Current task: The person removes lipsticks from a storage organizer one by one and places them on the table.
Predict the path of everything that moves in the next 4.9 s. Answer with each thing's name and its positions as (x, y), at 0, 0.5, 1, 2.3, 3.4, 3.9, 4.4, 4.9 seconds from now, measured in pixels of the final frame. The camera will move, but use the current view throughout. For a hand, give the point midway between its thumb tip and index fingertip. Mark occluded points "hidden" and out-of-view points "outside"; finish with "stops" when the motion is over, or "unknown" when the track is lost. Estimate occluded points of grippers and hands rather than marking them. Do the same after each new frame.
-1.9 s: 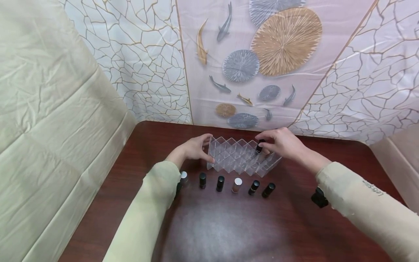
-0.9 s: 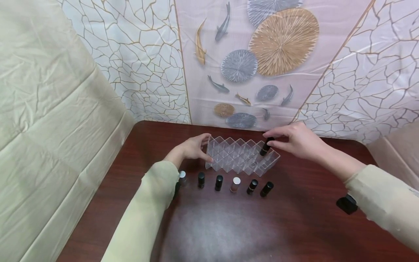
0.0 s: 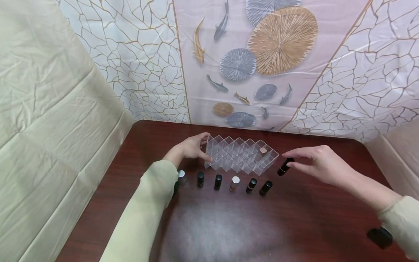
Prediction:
black lipstick: (285, 167) (286, 181) (284, 188) (284, 192) stops
right hand: (289, 160) (290, 176) (288, 183) (288, 183) (280, 153) (274, 146) (268, 144) (266, 146)

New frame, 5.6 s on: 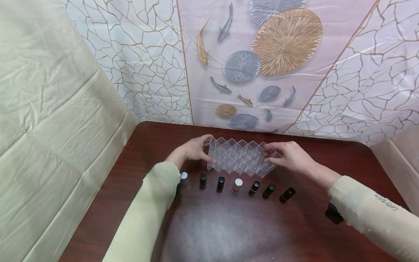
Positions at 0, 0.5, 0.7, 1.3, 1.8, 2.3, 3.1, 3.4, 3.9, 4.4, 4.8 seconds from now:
square rose-gold lipstick: (264, 156) (263, 156) (263, 156) (264, 154) (267, 152) (273, 150) (287, 157) (292, 162) (296, 173) (300, 183) (303, 191)
right hand: (268, 153) (267, 153) (267, 153) (268, 150) (272, 144) (278, 143) (294, 149) (299, 155) (304, 165) (308, 176) (311, 184)

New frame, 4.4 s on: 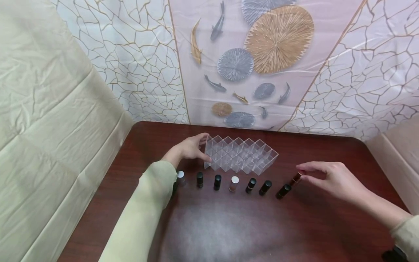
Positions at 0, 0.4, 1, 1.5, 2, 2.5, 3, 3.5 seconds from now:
square rose-gold lipstick: (295, 180) (298, 188) (298, 191) stops
right hand: (303, 173) (306, 180) (305, 185) (307, 186) (308, 185) stops

